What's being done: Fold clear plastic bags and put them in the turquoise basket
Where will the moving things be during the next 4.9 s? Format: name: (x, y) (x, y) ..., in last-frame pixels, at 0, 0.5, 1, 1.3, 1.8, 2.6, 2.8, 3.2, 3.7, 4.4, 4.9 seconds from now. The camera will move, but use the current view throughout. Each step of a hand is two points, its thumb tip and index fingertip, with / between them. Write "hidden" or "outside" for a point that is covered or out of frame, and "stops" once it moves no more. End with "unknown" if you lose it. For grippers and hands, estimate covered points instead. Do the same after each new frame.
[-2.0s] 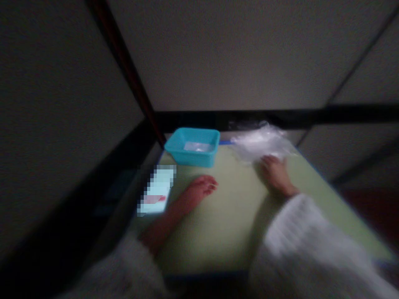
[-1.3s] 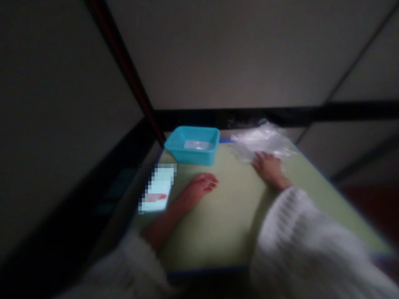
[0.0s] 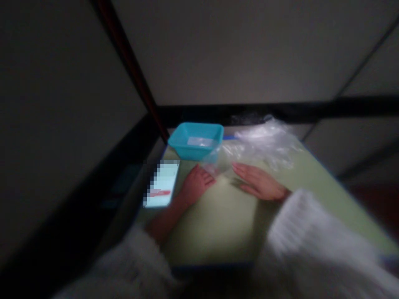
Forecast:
clear plastic bag: (228, 158) (228, 177) (230, 177) (231, 177) (220, 161) (238, 192) (235, 195) (239, 192) (229, 209) (233, 206) (232, 212)
left hand: (203, 165)/(212, 166) (214, 178)/(211, 179) (213, 179)/(211, 178) (213, 179)/(211, 178) (217, 191)/(218, 184) (222, 223)/(234, 214) (225, 224)/(235, 214) (222, 218)/(231, 222) (222, 203)/(215, 208) (222, 218)/(225, 188) (221, 222)/(232, 201)
right hand: (242, 188)/(233, 169) (248, 172)/(242, 166) (253, 163)/(253, 162) (253, 162)/(250, 162) (252, 165)/(240, 172) (257, 163)/(256, 161) (244, 196)/(236, 180) (263, 173)/(254, 155) (236, 197)/(227, 182) (247, 178)/(240, 165) (249, 176)/(241, 170)

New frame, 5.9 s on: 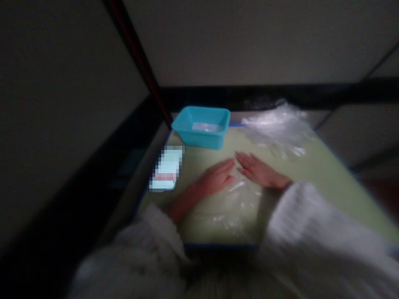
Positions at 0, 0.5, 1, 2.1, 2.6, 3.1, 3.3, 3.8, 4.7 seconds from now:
left hand: (234, 179)/(235, 165) (223, 182)/(227, 166) (213, 175)/(216, 159) (224, 192)/(225, 166) (245, 199)/(248, 178) (231, 203)/(237, 178) (214, 203)/(222, 170) unknown

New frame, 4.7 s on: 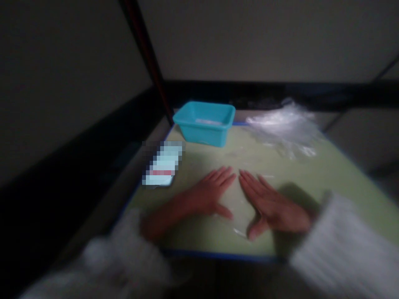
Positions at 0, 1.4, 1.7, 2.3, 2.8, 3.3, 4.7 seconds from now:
clear plastic bag: (237, 193) (241, 191) (239, 185) (232, 181) (238, 184) (240, 185) (235, 184)
left hand: (234, 219)/(234, 176) (250, 189)/(249, 169) (241, 181)/(237, 163) (213, 178)/(216, 160) (238, 179)/(236, 161) (247, 184)/(241, 166) (224, 193)/(221, 164)
right hand: (248, 241)/(238, 179) (247, 165)/(240, 155) (249, 162)/(246, 151) (250, 161)/(246, 149) (245, 169)/(244, 155) stops

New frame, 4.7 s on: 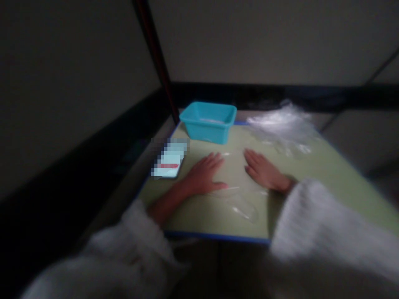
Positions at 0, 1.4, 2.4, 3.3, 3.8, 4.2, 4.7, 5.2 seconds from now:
left hand: (225, 187)/(222, 161) (227, 190)/(231, 167) (221, 187)/(222, 191) (221, 183)/(223, 182) (215, 192)/(221, 184) (207, 190)/(213, 183) (237, 192)/(245, 180) (244, 218)/(250, 186)
right hand: (247, 167)/(245, 154) (248, 221)/(233, 170) (257, 214)/(250, 219) (251, 175)/(250, 165) (250, 176)/(249, 166) (251, 174)/(249, 167) (256, 172)/(249, 171) (254, 173)/(248, 171)

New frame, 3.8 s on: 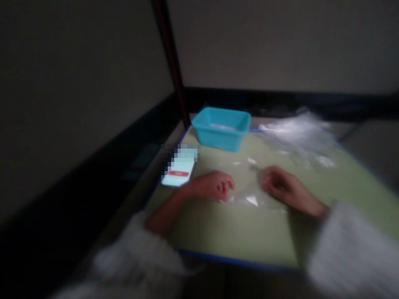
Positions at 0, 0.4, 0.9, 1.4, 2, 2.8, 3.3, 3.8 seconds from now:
left hand: (226, 203)/(233, 194) (218, 200)/(224, 192) (252, 206)/(260, 193) (258, 235)/(265, 198) (259, 236)/(268, 201) (239, 207)/(242, 178) (230, 187)/(234, 170) (237, 200)/(242, 177)
right hand: (265, 188)/(263, 177) (265, 186)/(263, 178) (272, 185)/(264, 183) (270, 185)/(263, 183) (267, 205)/(256, 178) (263, 221)/(256, 185) (263, 240)/(248, 190) (268, 243)/(250, 198)

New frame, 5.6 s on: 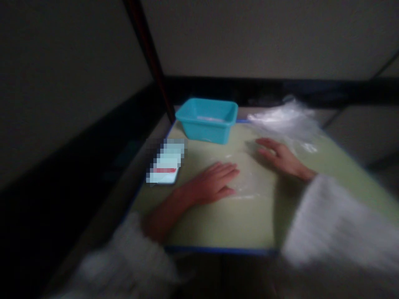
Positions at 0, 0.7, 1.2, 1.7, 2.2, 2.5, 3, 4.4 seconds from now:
clear plastic bag: (244, 175) (244, 177) (244, 176) (244, 177) (244, 190) stops
left hand: (234, 192)/(240, 173) (234, 194)/(239, 174) (233, 192)/(240, 174) (231, 184)/(237, 182) (241, 197)/(241, 198) (251, 218)/(253, 216) (242, 192)/(251, 187) (228, 190)/(237, 171)
right hand: (259, 151)/(254, 143) (249, 181)/(240, 157) (256, 174)/(245, 154) (263, 159)/(254, 153) (253, 166)/(244, 153) (246, 175)/(234, 160) (252, 178)/(237, 163) (265, 245)/(239, 197)

